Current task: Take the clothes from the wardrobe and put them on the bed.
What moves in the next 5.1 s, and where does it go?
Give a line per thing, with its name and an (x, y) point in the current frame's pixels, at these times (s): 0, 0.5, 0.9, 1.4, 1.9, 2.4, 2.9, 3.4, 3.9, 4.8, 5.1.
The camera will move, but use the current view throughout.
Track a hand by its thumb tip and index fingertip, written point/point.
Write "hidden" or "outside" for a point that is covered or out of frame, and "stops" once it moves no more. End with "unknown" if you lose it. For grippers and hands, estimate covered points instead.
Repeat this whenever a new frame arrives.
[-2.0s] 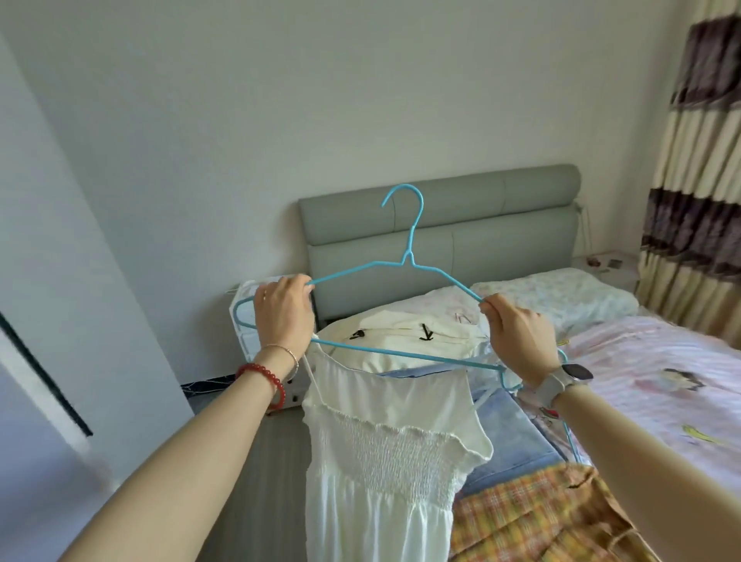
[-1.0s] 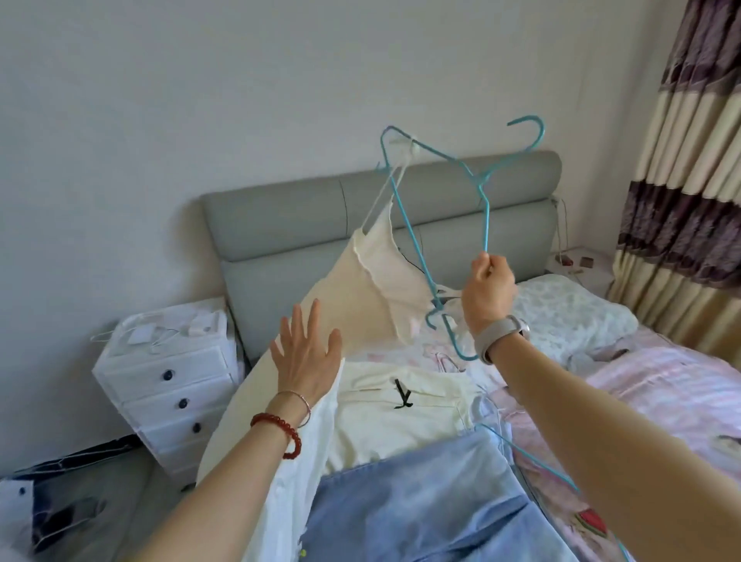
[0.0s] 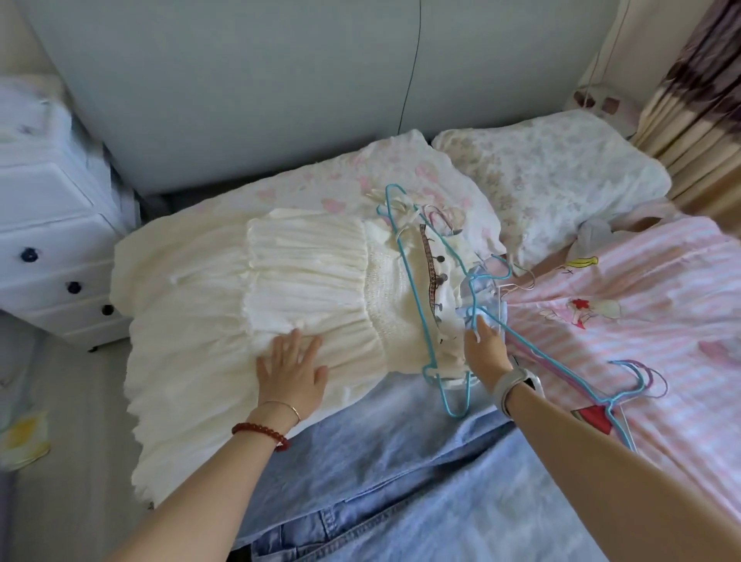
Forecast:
cream smocked dress on blue hanger: (284, 313) (252, 297) stops
left hand: (320, 361)/(317, 331) (321, 414)/(305, 344) unknown
right hand: (470, 332)/(474, 319) (562, 424)/(558, 356) unknown

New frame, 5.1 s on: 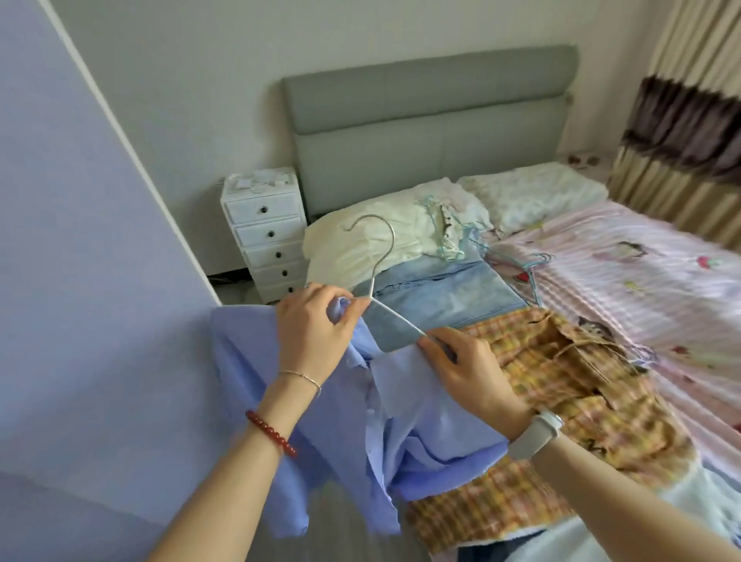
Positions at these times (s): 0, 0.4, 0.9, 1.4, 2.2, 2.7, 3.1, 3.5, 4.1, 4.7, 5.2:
lavender-blue shirt on hanger: (353, 417) (451, 369) (486, 418) (484, 425) (535, 415) stops
beige trousers on hanger: hidden hidden hidden hidden hidden hidden hidden hidden hidden outside (294, 457)
left hand: (362, 296)/(349, 305) (518, 278)/(507, 250) (552, 372)/(548, 346) (523, 374)/(519, 353) (96, 533)/(82, 508) unknown
right hand: (421, 339)/(423, 360) (626, 293)/(626, 319) (666, 365)/(662, 372) (619, 355)/(624, 343) (225, 422)/(210, 409) unknown

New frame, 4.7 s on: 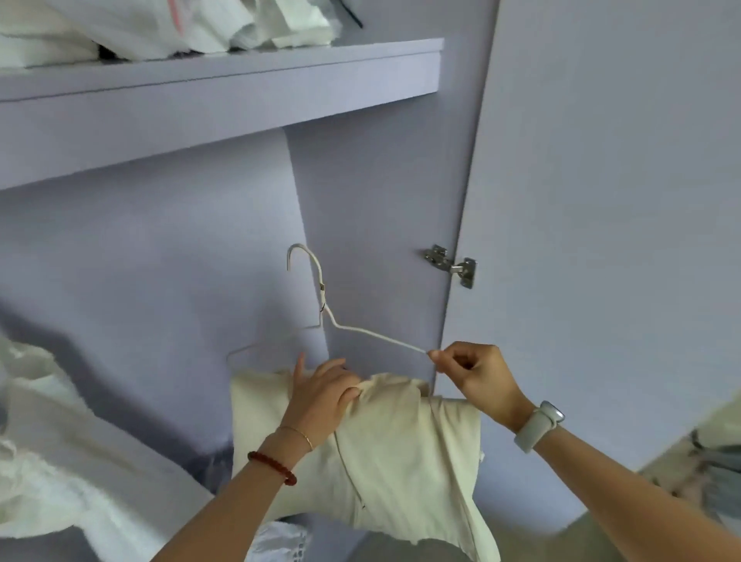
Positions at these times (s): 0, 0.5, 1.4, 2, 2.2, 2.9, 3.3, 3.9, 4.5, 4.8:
beige trousers on hanger: (376, 458) outside outside outside outside outside outside outside outside outside
left hand: (352, 387)/(358, 387) (667, 506)/(659, 489) outside outside outside outside outside outside outside outside
right hand: (429, 351)/(442, 378) outside outside outside outside outside outside outside outside outside

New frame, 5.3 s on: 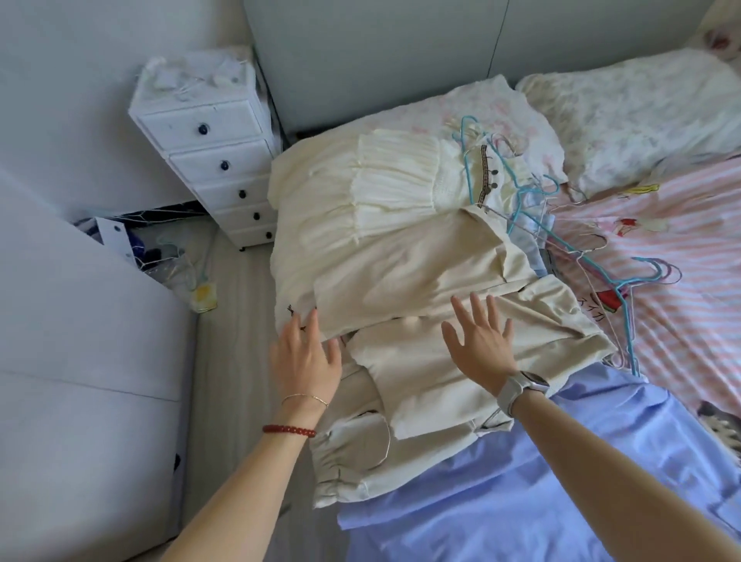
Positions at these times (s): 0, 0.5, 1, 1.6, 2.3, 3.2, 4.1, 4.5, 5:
white strappy knit-top dress on hanger: hidden outside outside hidden hidden hidden (321, 532) (135, 318) (301, 110)
left hand: (331, 338)/(312, 312) outside unknown
right hand: (445, 321)/(452, 293) outside unknown

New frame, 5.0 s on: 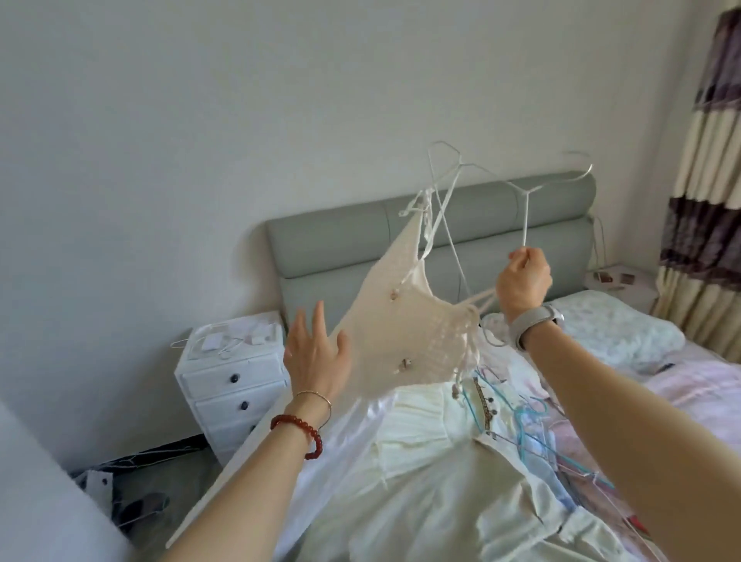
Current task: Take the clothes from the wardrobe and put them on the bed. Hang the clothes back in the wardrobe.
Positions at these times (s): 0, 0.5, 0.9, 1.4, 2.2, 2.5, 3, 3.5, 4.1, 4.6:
white strappy knit-top dress on hanger: (353, 394) (394, 402) (392, 414) stops
left hand: (338, 328)/(316, 300) (412, 432)/(402, 410) (411, 456)/(408, 440) (427, 454)/(425, 427) outside unknown
right hand: (527, 256)/(513, 256) (481, 374)/(478, 381) (484, 429)/(490, 428) (499, 462)/(503, 438) unknown

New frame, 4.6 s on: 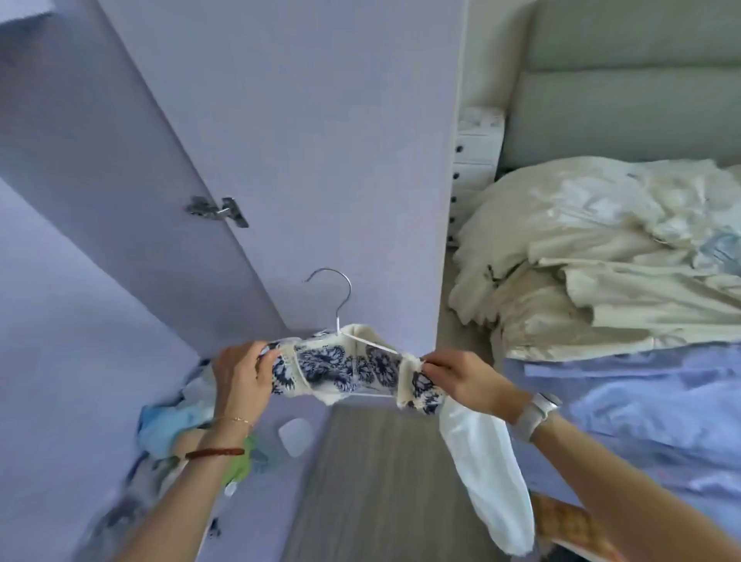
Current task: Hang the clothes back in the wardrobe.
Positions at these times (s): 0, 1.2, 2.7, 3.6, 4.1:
blue and white crochet cardigan on hanger: (370, 377) (98, 213) hidden hidden hidden
left hand: (271, 347)/(267, 361) outside (669, 452)/(677, 406) outside outside
right hand: (422, 366)/(427, 384) (69, 142)/(72, 140) outside outside outside

